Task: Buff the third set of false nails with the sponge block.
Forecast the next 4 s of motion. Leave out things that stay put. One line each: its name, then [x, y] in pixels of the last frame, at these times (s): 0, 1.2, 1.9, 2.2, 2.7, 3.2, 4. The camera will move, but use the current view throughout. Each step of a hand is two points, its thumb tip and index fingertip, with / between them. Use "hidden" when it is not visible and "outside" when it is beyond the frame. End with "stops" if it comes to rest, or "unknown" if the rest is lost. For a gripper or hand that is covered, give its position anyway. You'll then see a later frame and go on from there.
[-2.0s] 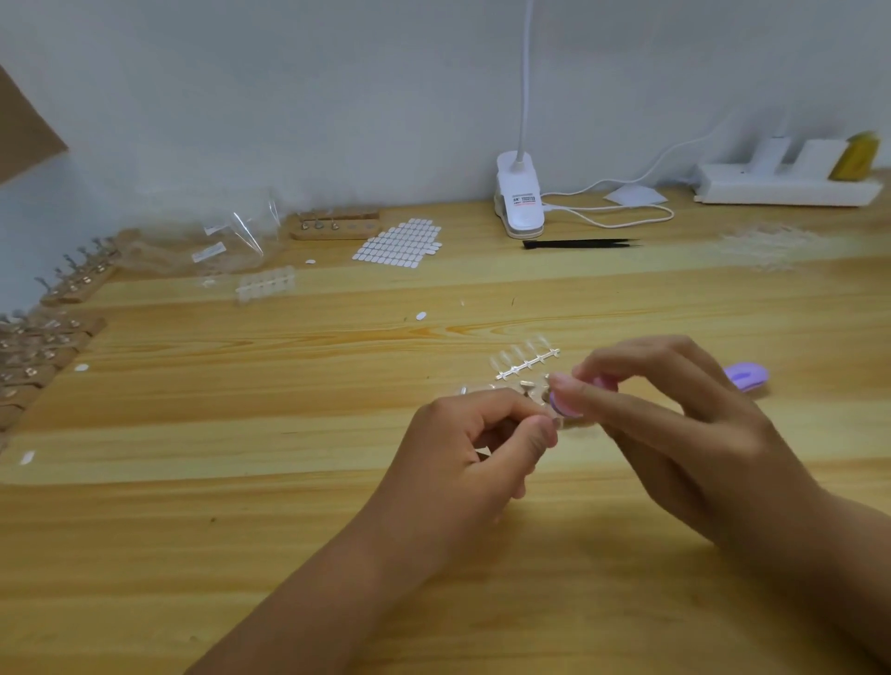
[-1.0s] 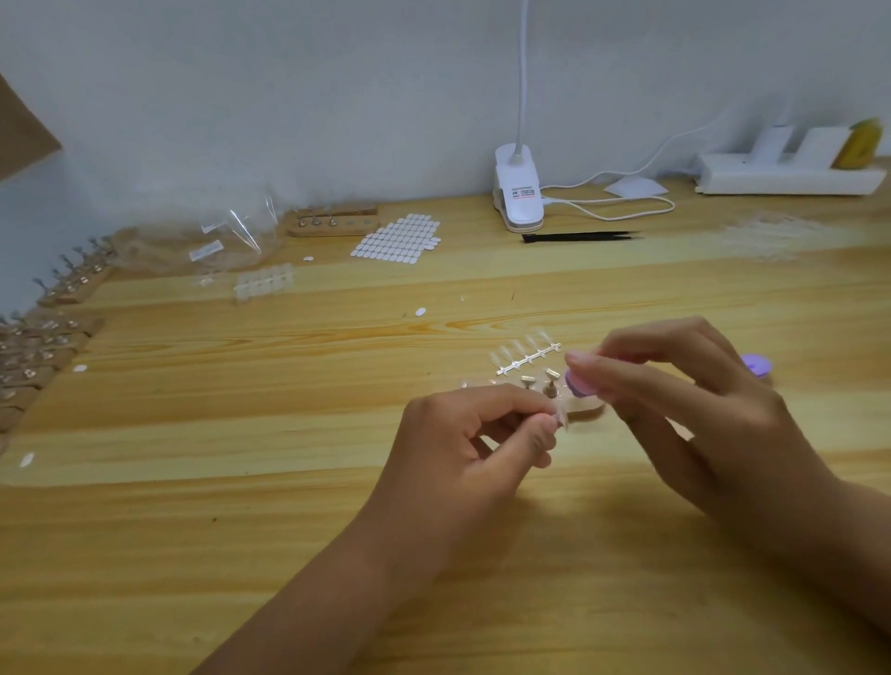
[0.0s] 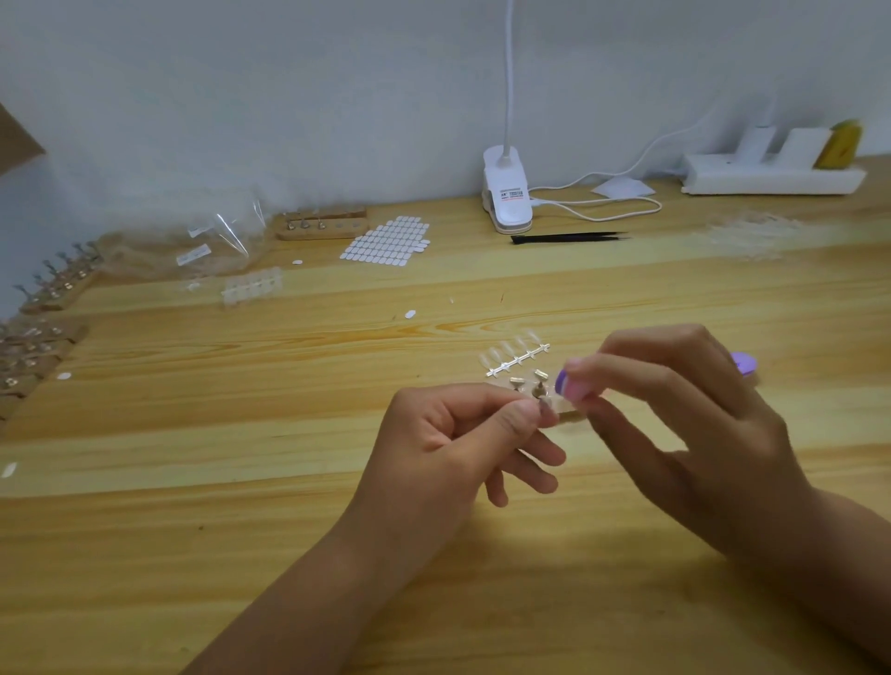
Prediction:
pink and purple sponge buffer block: [574, 383] [573, 404] [569, 386] [570, 384] [571, 385] [589, 368] [560, 402]
metal nail stand with clear false nail: [544, 409] [542, 415] [489, 393] [487, 398] [505, 413] [527, 390] [549, 430]
wooden nail stand base: [529, 397] [529, 397] [529, 397] [508, 407] [522, 423] [503, 431] [503, 431]
left hand: [530, 399]/[558, 420] [536, 410]/[542, 466] [497, 397]/[501, 390] [513, 407]/[500, 369] [517, 418]/[518, 407] [531, 401]/[528, 354] [540, 435]/[549, 395]
right hand: [590, 388]/[571, 363] [589, 395]/[559, 375] [591, 382]/[567, 358] [591, 379]/[567, 356] [585, 388]/[558, 364] [598, 380]/[580, 348] [580, 407]/[569, 368]

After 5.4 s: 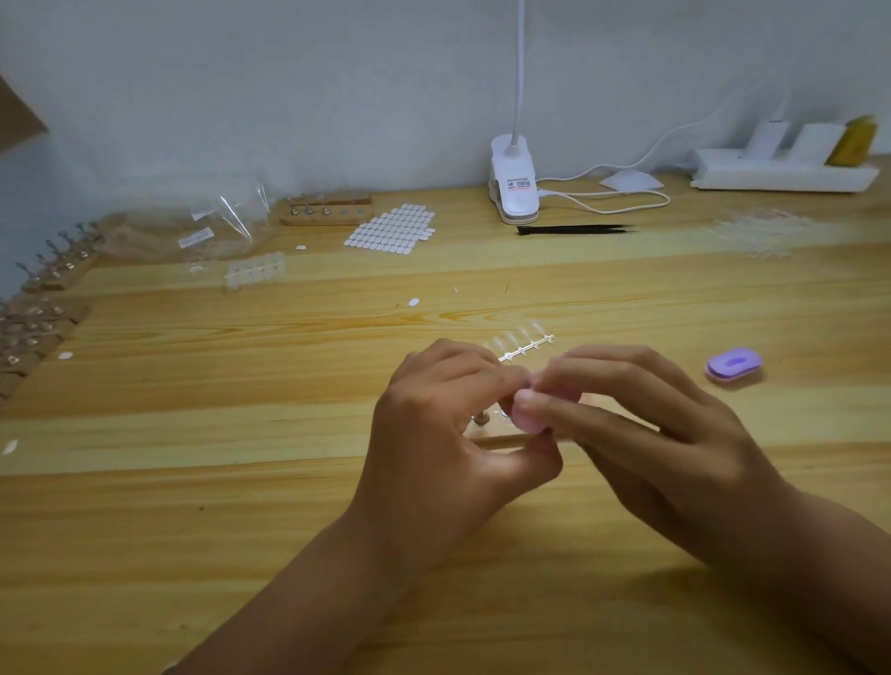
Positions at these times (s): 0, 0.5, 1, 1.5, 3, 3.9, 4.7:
pink and purple sponge buffer block: [537, 409] [569, 372] [574, 376] [576, 390] [591, 358] [613, 405] [626, 430]
metal nail stand with clear false nail: hidden [542, 411] [555, 403] [559, 416] hidden [551, 405] [556, 394]
left hand: [541, 428]/[545, 393] [544, 426]/[542, 394] [557, 417]/[563, 376] [562, 420]/[564, 373] [494, 435]/[502, 419] [550, 415]/[559, 387] [578, 403]/[553, 400]
right hand: [574, 399]/[536, 376] [590, 381]/[565, 356] [592, 381]/[581, 355] [591, 394]/[577, 372] [602, 368]/[587, 349] [624, 407]/[588, 378] [575, 402]/[568, 385]

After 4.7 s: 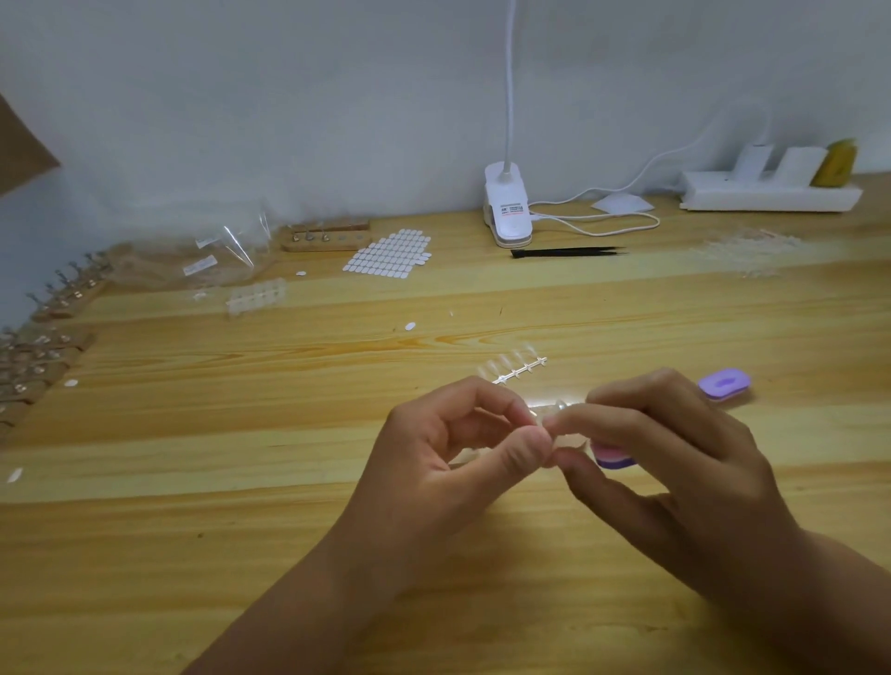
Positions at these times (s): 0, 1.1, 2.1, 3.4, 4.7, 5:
pink and purple sponge buffer block: [613, 455] [565, 417] [541, 438] [597, 413] [582, 390] [575, 393]
metal nail stand with clear false nail: [542, 422] [544, 443] hidden [531, 447] [546, 445] [540, 434]
left hand: [562, 431]/[540, 427] [571, 459]/[549, 396] [569, 470]/[554, 413] [566, 476]/[536, 389] [569, 475]/[536, 395] [566, 460]/[550, 397]
right hand: [562, 427]/[556, 410] [573, 428]/[560, 383] [557, 441]/[546, 402] [609, 441]/[596, 406] [592, 411]/[576, 370] [596, 402]/[560, 372]

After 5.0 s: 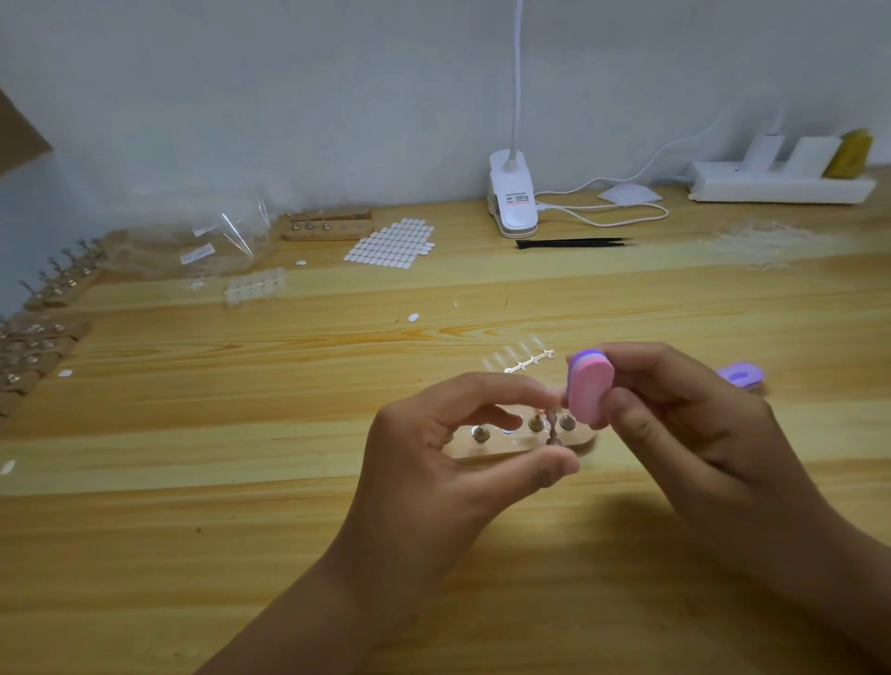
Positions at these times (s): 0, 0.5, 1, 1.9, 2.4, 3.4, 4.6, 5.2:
pink and purple sponge buffer block: [589, 387] [586, 408] [590, 401] [575, 402] [595, 379] [588, 422] [574, 454] [632, 399]
metal nail stand with clear false nail: [553, 429] [565, 436] [563, 416] [559, 424] [550, 390] [556, 423] hidden [565, 423]
left hand: [580, 456]/[563, 390] [595, 470]/[548, 378] [596, 455]/[546, 374] [582, 452]/[509, 410] [555, 423]/[485, 403] [559, 441]/[566, 414] [566, 446]/[576, 421] [559, 440]/[561, 416]
right hand: [611, 395]/[573, 365] [627, 393]/[580, 384] [605, 390]/[592, 396] [607, 394]/[591, 394] [623, 380]/[606, 371] [618, 392]/[596, 381] [592, 424]/[593, 411] [646, 355]/[632, 377]

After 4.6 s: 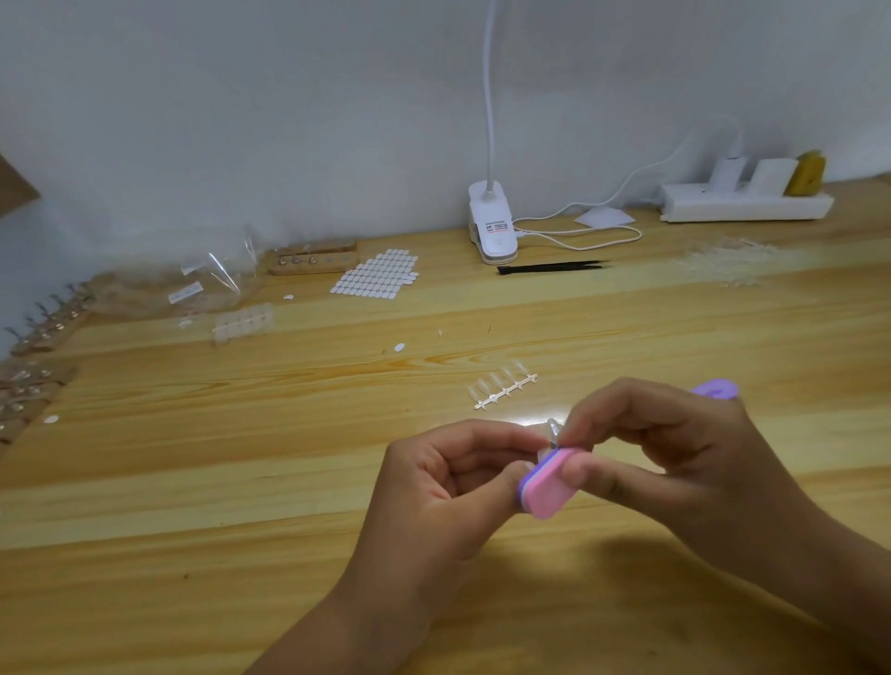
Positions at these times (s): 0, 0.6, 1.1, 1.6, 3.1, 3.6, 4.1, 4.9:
pink and purple sponge buffer block: [551, 483] [605, 425] [621, 468] [610, 487] [586, 415] [562, 429] [589, 404] [588, 399]
metal nail stand with clear false nail: hidden [545, 450] [543, 451] [532, 461] [550, 468] [541, 461] [549, 449] [545, 442]
left hand: [546, 474]/[554, 449] [539, 468]/[540, 443] [540, 462]/[539, 421] [533, 468]/[502, 459] [571, 493]/[563, 444] [562, 468]/[561, 421] [563, 476]/[563, 431] [551, 465]/[557, 434]
right hand: [566, 453]/[567, 439] [614, 383]/[604, 403] [568, 462]/[553, 440] [554, 474]/[547, 464] [611, 397]/[584, 398] [586, 400]/[566, 405] [625, 378]/[599, 381] [616, 381]/[608, 388]

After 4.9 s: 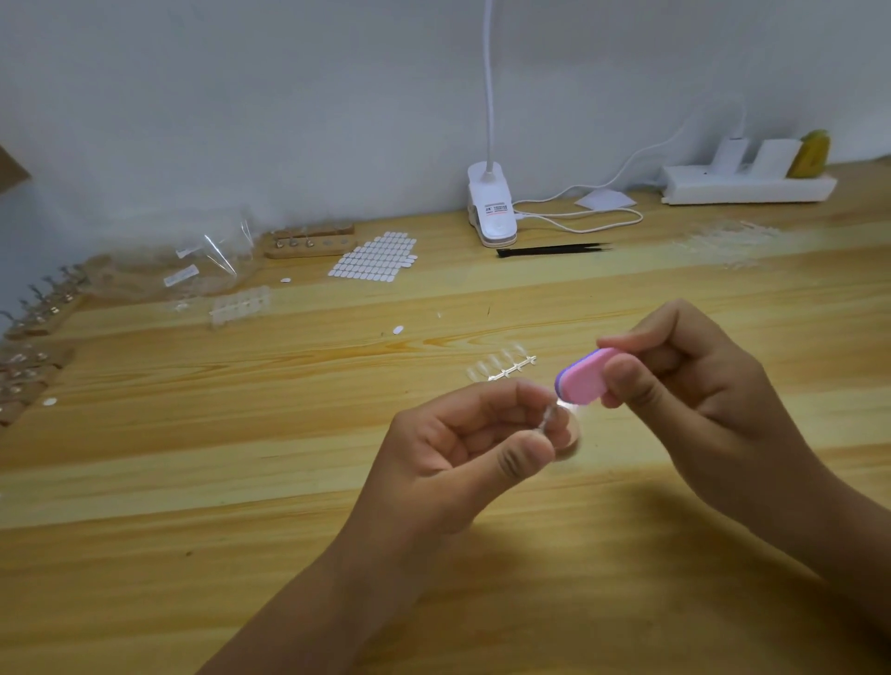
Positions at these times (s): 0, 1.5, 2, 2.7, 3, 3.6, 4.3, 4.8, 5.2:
pink and purple sponge buffer block: [588, 377] [543, 417] [607, 361] [596, 450] [601, 448] [596, 448] [611, 448] [610, 448] [593, 455]
metal nail stand with clear false nail: [544, 419] hidden [534, 411] [540, 431] [542, 435] [543, 447] [551, 453] [580, 475] [584, 478]
left hand: [550, 442]/[557, 412] [523, 423]/[548, 399] [512, 423]/[543, 409] [525, 441]/[540, 418] [528, 441]/[539, 426] [529, 442]/[542, 427] [563, 482]/[571, 406] [611, 506]/[586, 444] [611, 499]/[602, 448]
right hand: [617, 359]/[608, 366] [577, 413]/[559, 393] [628, 341]/[609, 351] [554, 442]/[542, 421] [558, 450]/[558, 432] [552, 461]/[552, 441] [571, 449]/[560, 436] [601, 397]/[606, 408] [579, 383]/[627, 423]

